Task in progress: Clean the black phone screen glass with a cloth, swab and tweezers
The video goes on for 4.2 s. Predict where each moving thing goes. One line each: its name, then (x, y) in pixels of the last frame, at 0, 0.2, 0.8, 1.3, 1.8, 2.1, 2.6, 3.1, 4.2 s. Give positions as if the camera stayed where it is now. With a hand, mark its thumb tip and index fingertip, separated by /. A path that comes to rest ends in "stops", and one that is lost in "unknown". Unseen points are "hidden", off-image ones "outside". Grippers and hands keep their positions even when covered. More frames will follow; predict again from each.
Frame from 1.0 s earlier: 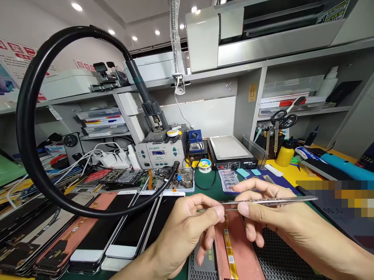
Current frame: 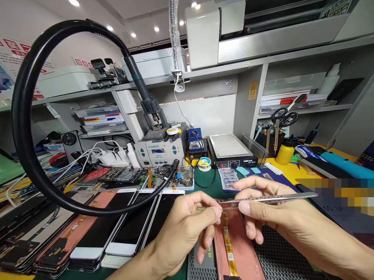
left hand: (223, 207)/(220, 219) (223, 206)/(217, 218) (225, 209)/(219, 219) (224, 211)/(218, 219) (217, 212)/(217, 220) (210, 207)/(215, 214) (219, 205)/(219, 217) (222, 205)/(223, 213) (234, 225)/(234, 226)
right hand: (237, 199)/(232, 191) (237, 200)/(232, 191) (237, 203)/(233, 195) (239, 202)/(233, 194) (239, 198)/(233, 191) (240, 196)/(234, 189) (240, 195)/(234, 188) (241, 196)/(236, 189) (248, 206)/(250, 208)

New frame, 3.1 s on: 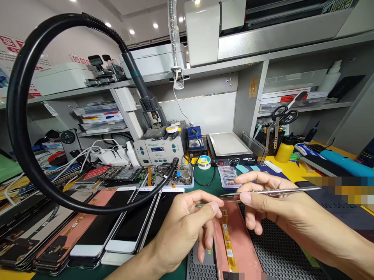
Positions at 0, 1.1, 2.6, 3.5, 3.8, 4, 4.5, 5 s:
metal tweezers: (269, 192) (273, 199) (267, 203) (267, 203) (267, 203) (270, 202) (274, 194) (277, 187)
left hand: (222, 203)/(222, 210) (233, 222)/(234, 223) (233, 233)/(241, 233) (233, 234)/(243, 229) (235, 237)/(245, 230) (235, 238)/(244, 228) (224, 220)/(229, 222) outside
right hand: (241, 193)/(235, 186) (248, 203)/(250, 205) (243, 206)/(254, 213) (245, 205)/(250, 213) (246, 208)/(254, 217) (247, 204)/(255, 216) unknown

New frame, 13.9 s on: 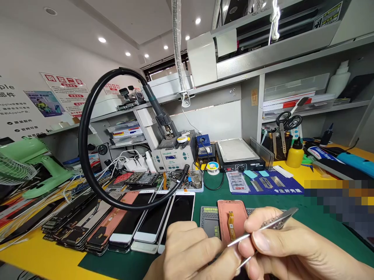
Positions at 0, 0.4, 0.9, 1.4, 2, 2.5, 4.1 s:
metal tweezers: (265, 227) (274, 225) (275, 227) (273, 228) (265, 227) (265, 228) (282, 211)
left hand: (238, 272)/(243, 253) (233, 260)/(240, 254) (234, 260)/(238, 252) (237, 259)/(242, 254) (238, 263)/(245, 252) (236, 270)/(245, 259) (217, 238)/(228, 237)
right hand: (247, 235)/(249, 236) (256, 236)/(252, 233) (256, 242)/(251, 238) (254, 244)/(249, 238) (250, 239)/(247, 239) (250, 243)/(247, 239) (246, 211)/(240, 213)

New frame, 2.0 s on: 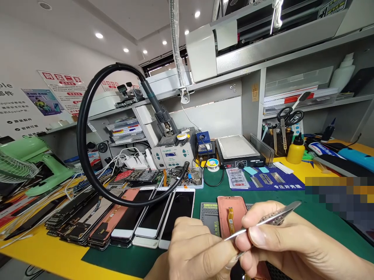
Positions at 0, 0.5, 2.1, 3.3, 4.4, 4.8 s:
metal tweezers: (264, 222) (264, 223) (281, 206) (256, 243) stops
left hand: (237, 257)/(244, 246) (234, 263)/(243, 253) (216, 232)/(227, 231) (211, 209)/(217, 215) (215, 220)/(217, 228) (215, 224)/(216, 230)
right hand: (248, 233)/(246, 233) (249, 238)/(245, 233) (244, 206)/(239, 208) (254, 204)/(250, 208) (217, 220)/(223, 235) (213, 222)/(222, 237)

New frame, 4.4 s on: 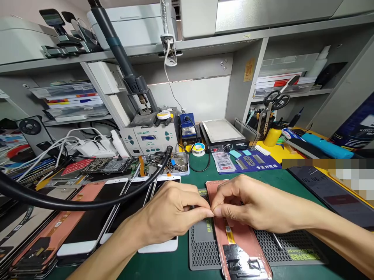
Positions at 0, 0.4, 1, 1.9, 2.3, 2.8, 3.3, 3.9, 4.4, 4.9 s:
left hand: (210, 210)/(212, 218) (211, 215)/(213, 222) (210, 210)/(212, 215) (208, 207)/(212, 214) (208, 207)/(212, 214) (208, 205)/(212, 208) (206, 209)/(212, 214) (212, 211)/(216, 214) (215, 218)/(216, 224) (216, 226)/(219, 229)
right hand: (214, 211)/(221, 226) (213, 216)/(222, 230) (216, 216)/(223, 227) (212, 212)/(219, 222) (212, 214)/(221, 219) (216, 215)/(219, 220) (223, 216)/(217, 225) (226, 215)/(226, 233) (230, 221)/(233, 237) (239, 230)/(238, 243)

